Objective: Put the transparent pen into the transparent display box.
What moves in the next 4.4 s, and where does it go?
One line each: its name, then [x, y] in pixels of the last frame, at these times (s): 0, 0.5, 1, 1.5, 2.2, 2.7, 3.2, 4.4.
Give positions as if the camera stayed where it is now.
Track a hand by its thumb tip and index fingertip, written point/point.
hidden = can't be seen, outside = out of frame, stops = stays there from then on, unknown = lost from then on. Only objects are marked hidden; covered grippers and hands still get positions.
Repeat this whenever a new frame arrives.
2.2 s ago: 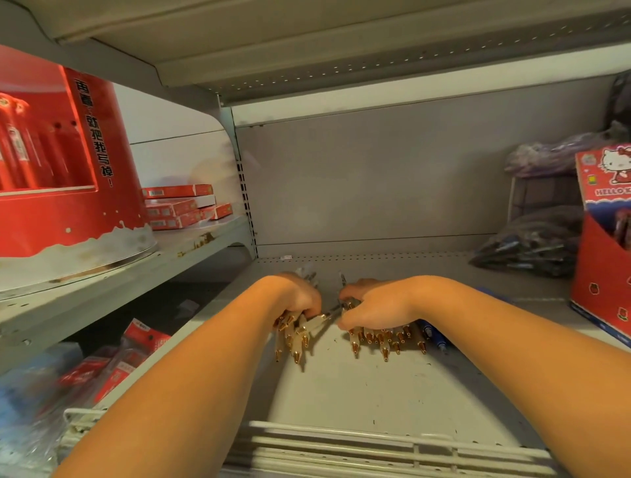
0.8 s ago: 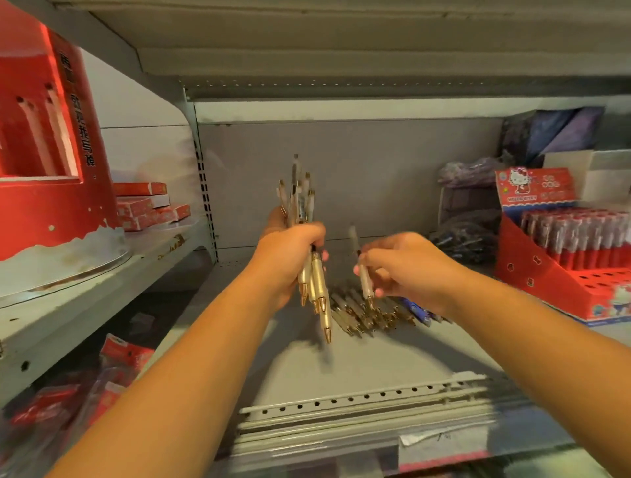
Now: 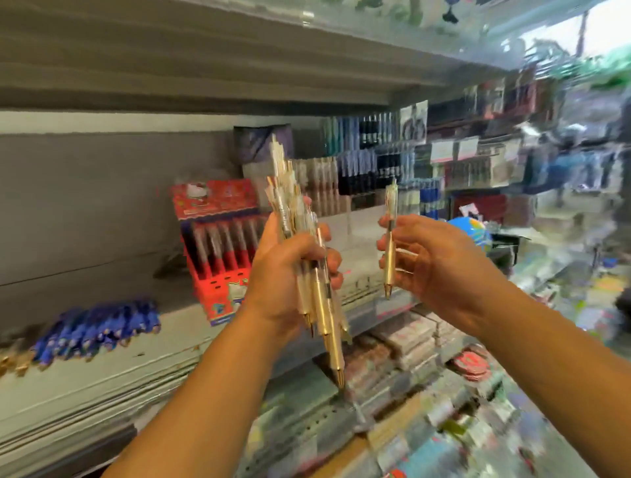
bunch of transparent pens: [308, 261] [372, 222] [319, 187] [280, 192] [273, 202] [279, 206] [284, 203] [277, 197]
transparent pen with gold trim: [390, 239] [424, 210] [359, 180] [317, 186] [299, 231] [303, 233] stops
left hand: [323, 257]/[319, 213] [383, 222]/[381, 186] [332, 183]/[318, 163] [290, 191]/[286, 184] [285, 200]/[286, 185] [294, 206]/[286, 193] [294, 201]/[289, 179] [290, 198]/[282, 178]
right hand: [385, 232]/[373, 222] [417, 210]/[408, 203] [345, 181]/[343, 178] [297, 193]/[299, 153] [283, 227]/[283, 211] [293, 220]/[287, 211] [301, 216]/[295, 204] [303, 206]/[296, 203]

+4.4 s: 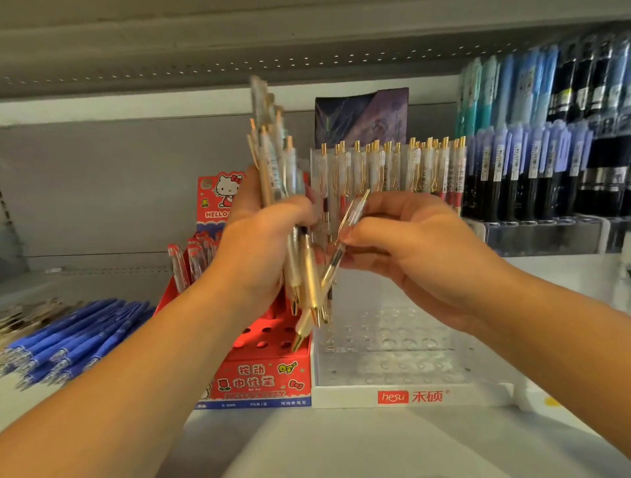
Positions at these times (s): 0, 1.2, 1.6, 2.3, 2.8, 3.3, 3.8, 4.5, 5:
bunch of transparent pens: [289, 212] [296, 221] [306, 228] [304, 225] [299, 224] [301, 225] [310, 237] [316, 237] [300, 236]
transparent pen with gold trim: [331, 270] [343, 290] stops
transparent pen with gold trim: hidden hidden hidden [341, 250] [373, 238] [359, 289] stops
transparent pen with gold trim: hidden hidden hidden hidden hidden hidden hidden [326, 270] [374, 218]
left hand: [314, 218]/[309, 176] [319, 238]/[322, 199] [329, 245]/[336, 209] [330, 236]/[335, 209] [323, 239]/[321, 206] [325, 240]/[326, 207] [333, 247]/[339, 229] [344, 253]/[361, 215] [323, 241]/[326, 211]
right hand: [339, 239]/[331, 228] [339, 264]/[331, 234] [351, 245]/[336, 218] [364, 195]/[365, 196] [356, 215]/[370, 189] [344, 259]/[351, 236] [348, 251]/[351, 226] [344, 217]/[338, 221] [403, 172]/[403, 168]

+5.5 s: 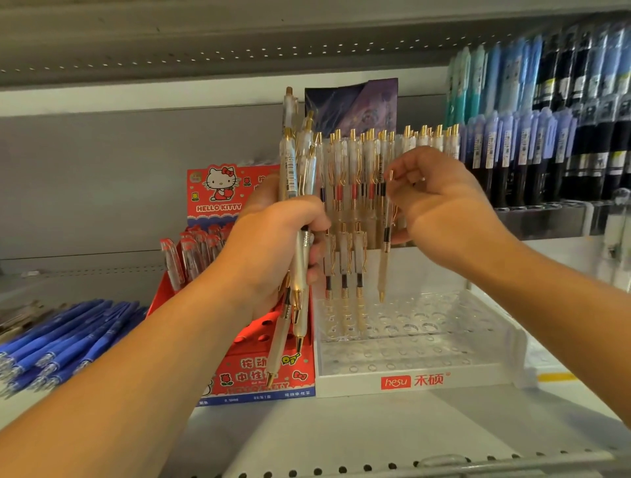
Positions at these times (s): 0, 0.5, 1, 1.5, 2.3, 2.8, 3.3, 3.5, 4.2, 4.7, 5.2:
bunch of transparent pens: [299, 225] [303, 232] [315, 238] [309, 233] [303, 223] [306, 221] [322, 228] [326, 229] [330, 229] [319, 215] [315, 211]
transparent pen with gold trim: [386, 235] [375, 278] stops
transparent pen with gold trim: hidden hidden hidden [328, 238] [409, 225] [392, 275] [399, 276] stops
transparent pen with gold trim: hidden hidden hidden hidden hidden hidden hidden [339, 258] [359, 258] [424, 221] [412, 263]
left hand: [324, 230]/[324, 198] [339, 203]/[334, 194] [358, 220]/[362, 200] [345, 203]/[347, 202] [325, 221]/[327, 204] [330, 224]/[333, 213] [348, 233]/[362, 203] [356, 235]/[370, 203] [363, 243]/[380, 194] [342, 239]/[347, 205] [339, 233]/[345, 203]
right hand: [392, 194]/[379, 177] [366, 241]/[365, 233] [336, 186]/[345, 194] [355, 186]/[345, 189] [421, 189]/[417, 160] [393, 244]/[384, 227] [359, 250]/[359, 235] [357, 238]/[349, 214] [397, 211]/[375, 201] [426, 175]/[436, 163] [398, 223]/[409, 214]

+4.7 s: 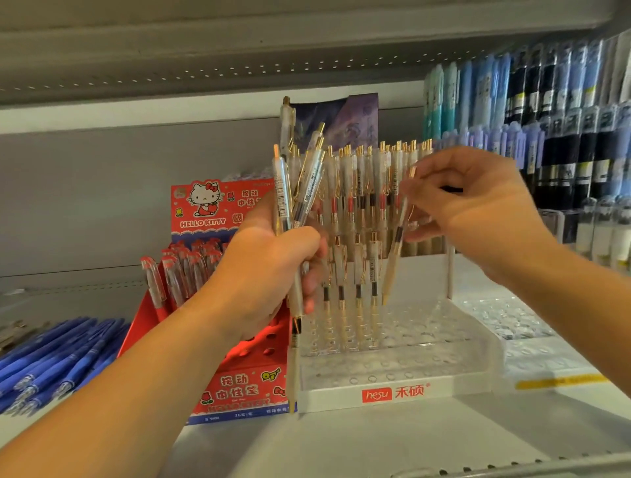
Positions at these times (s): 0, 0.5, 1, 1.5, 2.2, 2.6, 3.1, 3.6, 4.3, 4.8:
bunch of transparent pens: [295, 232] [290, 228] [288, 224] [285, 213] [275, 211] [294, 219] [301, 225] [310, 231] [315, 240] [309, 236]
transparent pen with gold trim: [398, 235] [390, 275] [390, 287] stops
transparent pen with gold trim: hidden hidden hidden [321, 324] [385, 252] [407, 237] [404, 278] [406, 287] stops
transparent pen with gold trim: hidden hidden hidden hidden hidden hidden hidden hidden [361, 229] [426, 210]
left hand: [318, 254]/[322, 221] [314, 248]/[319, 219] [310, 242]/[310, 209] [318, 221]/[316, 204] [299, 209]/[299, 192] [321, 227]/[324, 213] [326, 231]/[331, 220] [332, 238]/[339, 219] [341, 242]/[347, 230] [328, 225]/[327, 230]
right hand: [401, 189]/[409, 178] [377, 235]/[388, 227] [370, 221]/[385, 207] [308, 326]/[319, 260] [380, 266]/[345, 182] [392, 232]/[405, 178] [392, 242]/[402, 233] [384, 229]/[401, 216] [399, 197]/[387, 185] [434, 157]/[429, 148]

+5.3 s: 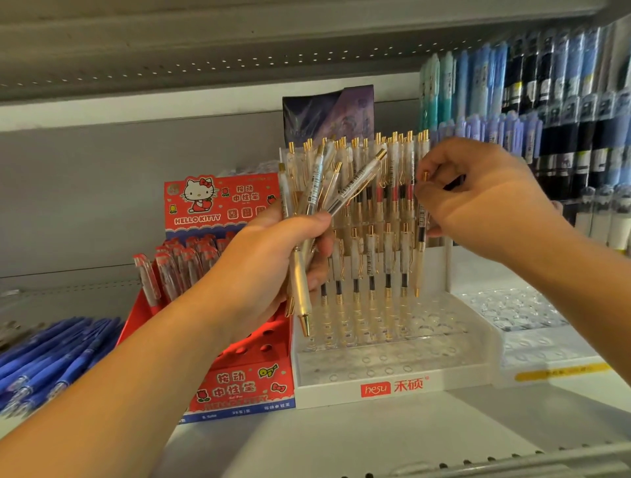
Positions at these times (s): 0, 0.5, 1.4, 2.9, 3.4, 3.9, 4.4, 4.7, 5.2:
bunch of transparent pens: [309, 232] [308, 230] [315, 242] [310, 232] [307, 231] [312, 234] [319, 240] [306, 218] [294, 197]
transparent pen with gold trim: [421, 235] [417, 265] [417, 278] stops
transparent pen with gold trim: hidden hidden [351, 219] [430, 245] [432, 268] [433, 277] stops
transparent pen with gold trim: hidden hidden hidden hidden hidden hidden [343, 246] [343, 237] [326, 264]
left hand: [325, 221]/[327, 226] [326, 221]/[328, 228] [344, 239]/[346, 253] [330, 229]/[339, 214] [331, 226]/[342, 208] [336, 227]/[348, 206] [349, 237]/[361, 204] [326, 218]/[338, 191] [318, 199]/[327, 185]
right hand: [415, 186]/[412, 180] [399, 219]/[396, 214] [387, 206]/[378, 205] [416, 198]/[417, 191] [430, 234]/[433, 238] [412, 217]/[439, 221] [365, 200]/[361, 207] [372, 200]/[365, 189] [340, 230]/[345, 205]

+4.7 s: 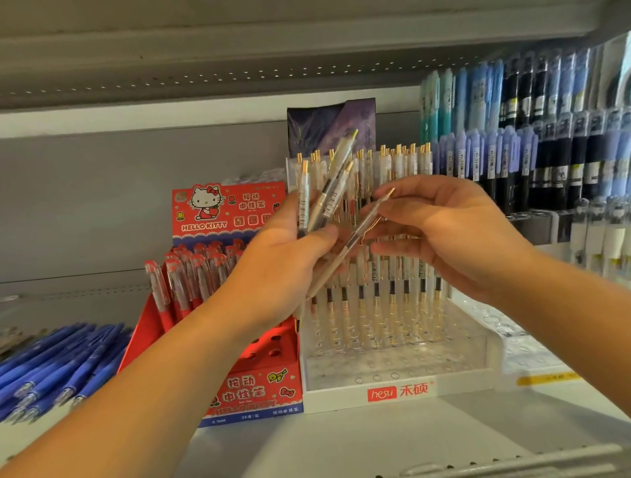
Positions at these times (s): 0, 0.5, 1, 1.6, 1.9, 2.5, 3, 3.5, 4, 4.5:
bunch of transparent pens: [315, 227] [305, 207] [296, 204] [322, 235] [323, 235] [293, 205] [293, 214] [314, 220] [309, 257] [292, 244]
transparent pen with gold trim: [350, 244] [334, 271] [314, 290] [315, 296] [315, 298] [315, 304] stops
transparent pen with gold trim: hidden hidden hidden [344, 222] [355, 229] [355, 255] [330, 292] [331, 303] stops
transparent pen with gold trim: hidden hidden hidden hidden hidden [298, 181] [301, 191] [327, 201] [363, 216] [370, 242]
left hand: [335, 226]/[347, 201] [327, 208]/[338, 195] [317, 197]/[325, 191] [353, 232]/[365, 222] [342, 212]/[356, 219] [315, 183]/[321, 207] [303, 195]/[316, 213] [327, 207]/[346, 212] [343, 225]/[355, 242] [297, 209]/[327, 231]
right hand: [379, 209]/[371, 198] [347, 238]/[353, 214] [331, 269]/[307, 236] [367, 208]/[364, 197] [388, 188]/[381, 193] [357, 215]/[374, 186] [330, 258]/[324, 238] [343, 247]/[327, 237] [395, 188]/[379, 166] [370, 217]/[381, 178]

